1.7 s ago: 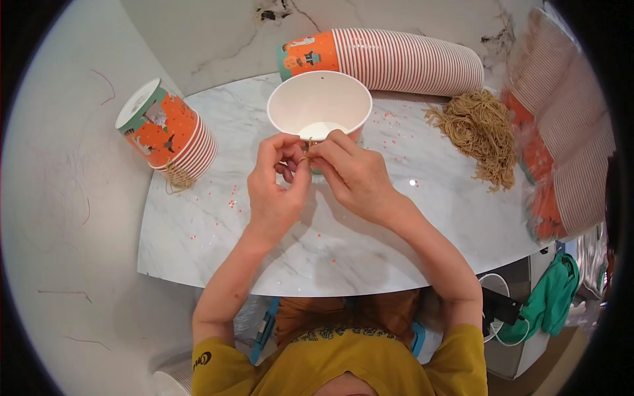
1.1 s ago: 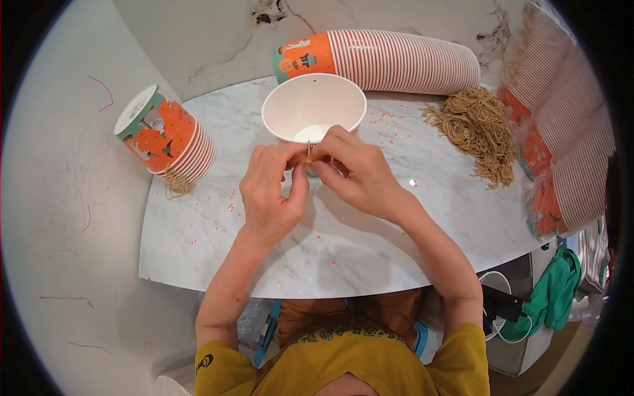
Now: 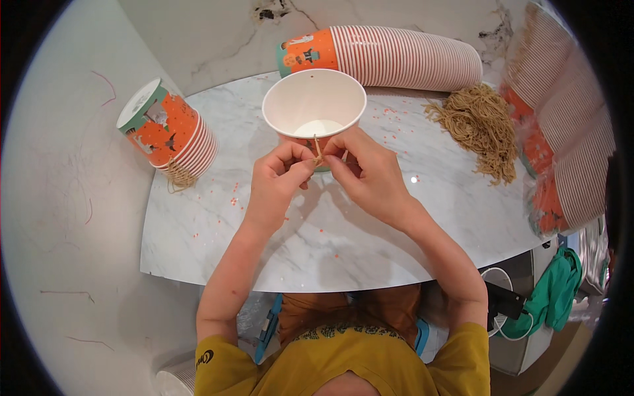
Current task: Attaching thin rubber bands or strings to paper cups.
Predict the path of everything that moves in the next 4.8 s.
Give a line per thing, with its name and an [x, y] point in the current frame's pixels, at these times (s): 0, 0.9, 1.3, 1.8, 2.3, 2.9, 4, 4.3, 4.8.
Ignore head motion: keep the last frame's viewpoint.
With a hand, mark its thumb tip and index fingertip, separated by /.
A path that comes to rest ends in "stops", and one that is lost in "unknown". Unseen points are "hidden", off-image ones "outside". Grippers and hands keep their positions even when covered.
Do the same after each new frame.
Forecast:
piece of tan twine: [319, 156] [325, 156] [325, 160] [318, 161] [319, 166] [322, 169] [323, 162] stops
left hand: [310, 162]/[310, 166] [314, 161]/[318, 162] [311, 156]/[315, 152] [306, 151]/[311, 154] [300, 149]/[304, 154] [305, 152]/[308, 154] [314, 155]/[320, 160] stops
right hand: [331, 161]/[335, 156] [334, 156]/[331, 157] [331, 164]/[328, 169] [326, 171]/[326, 172] [335, 157]/[325, 165] [325, 158]/[319, 172] [324, 174]/[314, 183] [324, 169]/[317, 180] [323, 166]/[317, 177]

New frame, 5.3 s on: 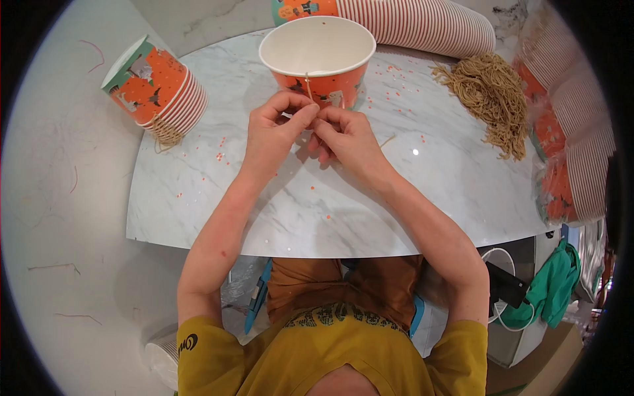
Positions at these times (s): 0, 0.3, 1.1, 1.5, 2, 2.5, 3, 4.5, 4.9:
piece of tan twine: [314, 104] [314, 120] [313, 115] [315, 111] [314, 114] [316, 116] [315, 117] [313, 123] [312, 128]
left hand: [309, 106]/[312, 107] [298, 101]/[302, 106] [302, 104]/[307, 110] [303, 104]/[310, 110] [298, 96]/[308, 104] [302, 102]/[311, 108] stops
right hand: [316, 122]/[308, 132] [325, 119]/[313, 123] [317, 120]/[312, 132] [315, 119]/[309, 130] [314, 123]/[309, 133] [320, 119]/[312, 133] [320, 121]/[314, 135] [322, 109]/[312, 124] [314, 117]/[310, 131]

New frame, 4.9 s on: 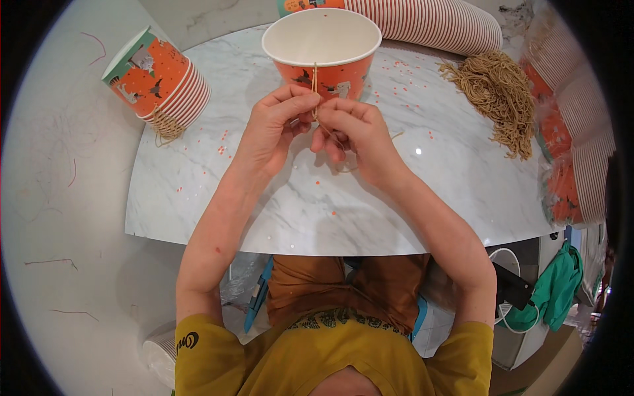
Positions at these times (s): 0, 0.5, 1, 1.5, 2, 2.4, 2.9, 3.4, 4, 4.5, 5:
orange printed paper bucket: [322, 57] [322, 57] [352, 69] [365, 68] stops
piece of tan twine: [318, 120] [314, 96] [303, 118] [330, 127] [328, 138] [311, 117] [304, 109] [301, 119] [303, 120] [306, 114] [316, 126]
left hand: [311, 95]/[312, 98] [311, 98]/[312, 102] [294, 87]/[299, 95] [317, 96]/[323, 103] [320, 101]/[320, 105] [313, 98]/[313, 102] [295, 85]/[297, 87] [297, 89]/[298, 93] [299, 88]/[300, 88] [295, 108]/[302, 114] [310, 135]/[307, 134]
right hand: [321, 109]/[317, 123] [308, 125]/[311, 146] [307, 132]/[300, 146] [337, 110]/[311, 130] [321, 119]/[305, 136] [315, 127]/[301, 142] [311, 118]/[309, 120] [307, 126]/[305, 134] [308, 132]/[310, 137] [303, 138]/[298, 145] [305, 149]/[303, 152]

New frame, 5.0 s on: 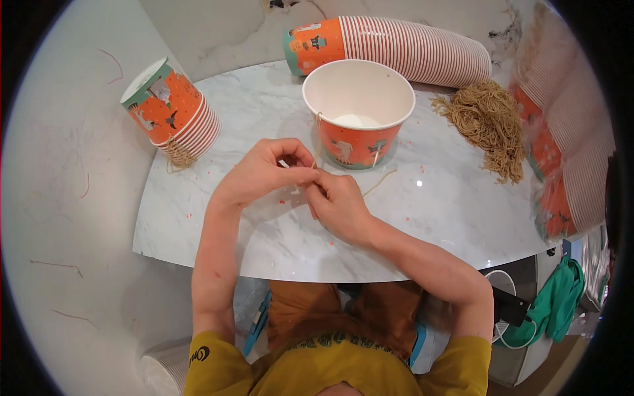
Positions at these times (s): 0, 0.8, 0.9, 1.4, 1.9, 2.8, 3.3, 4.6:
orange printed paper bucket: [358, 114] [358, 114] [358, 114] [358, 114] [357, 123] [340, 110] [305, 100] [305, 100]
piece of tan twine: [316, 164] [303, 176] [306, 174] [295, 184] [290, 166] [382, 78] [359, 99] [337, 114]
left hand: [310, 173]/[308, 172] [302, 170]/[300, 172] [307, 165]/[304, 166] [304, 132]/[302, 135] [281, 120]/[284, 128] [322, 131]/[317, 109] [291, 133]/[288, 119] [310, 150]/[312, 149]
right hand: [306, 185]/[304, 188] [305, 190]/[308, 193] [308, 195]/[309, 193] [305, 234]/[296, 219] [289, 212]/[291, 206] [392, 83]/[384, 91] [364, 107]/[354, 117] [330, 146]/[326, 118]

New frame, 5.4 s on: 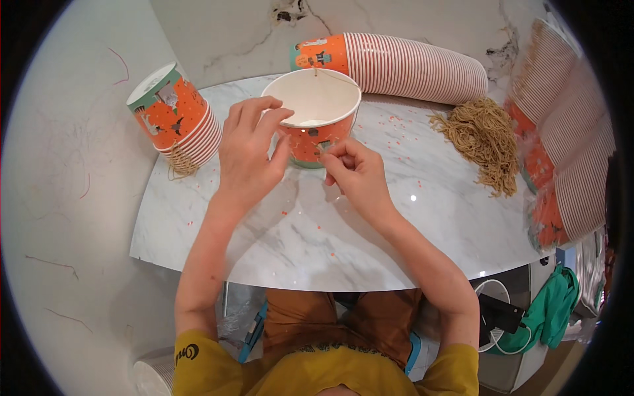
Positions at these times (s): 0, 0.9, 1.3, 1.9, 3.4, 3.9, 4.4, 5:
orange printed paper bucket: [312, 117] [306, 124] [307, 127] [299, 133] [288, 137] [286, 137] [291, 135] [285, 120]
piece of tan twine: [355, 114] [342, 97] [343, 101] [338, 103] [314, 151] [310, 152] [307, 148] [314, 129]
left hand: [282, 131]/[286, 118] [306, 148]/[317, 128] [310, 140]/[313, 127] [309, 145]/[311, 152] [301, 149]/[306, 155] [302, 150]/[302, 156] [287, 138]/[284, 135] [279, 153]/[281, 148]
right hand: [326, 157]/[330, 162] [329, 156]/[331, 160] [328, 154]/[330, 161] [320, 155]/[322, 163] [313, 157]/[317, 166] [311, 158]/[315, 167] [312, 165]/[315, 170] [327, 173]/[329, 171]

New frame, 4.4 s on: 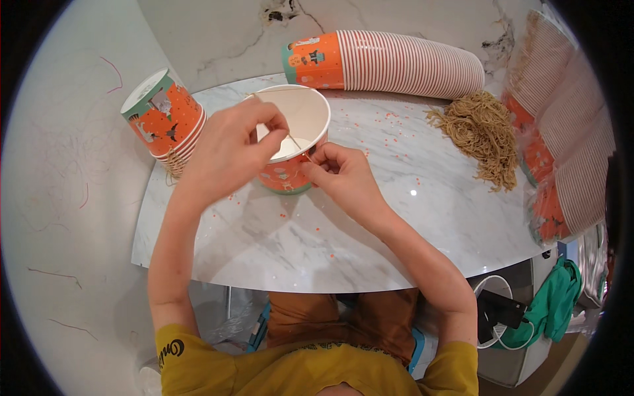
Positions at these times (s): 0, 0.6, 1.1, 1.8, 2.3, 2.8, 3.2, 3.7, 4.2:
orange printed paper bucket: [284, 138] [277, 123] [303, 109] [282, 107] [288, 105] stops
piece of tan twine: [301, 149] [308, 130] [333, 103] [309, 92] [319, 96] [317, 97] [309, 102] [316, 98] [297, 111]
left hand: [280, 141]/[278, 138] [273, 156]/[275, 152] [280, 143]/[280, 142] [290, 124]/[294, 132] [290, 121]/[294, 128] [279, 124]/[280, 127] [282, 129]/[283, 129] [287, 132]/[287, 132] [279, 132]/[279, 132]
right hand: [307, 167]/[311, 171] [322, 174]/[325, 172] [310, 154]/[313, 150] [301, 137]/[305, 134] [309, 137]/[312, 133] [306, 135]/[310, 131] [301, 145]/[304, 141] [299, 135]/[299, 127] [295, 149]/[298, 144]

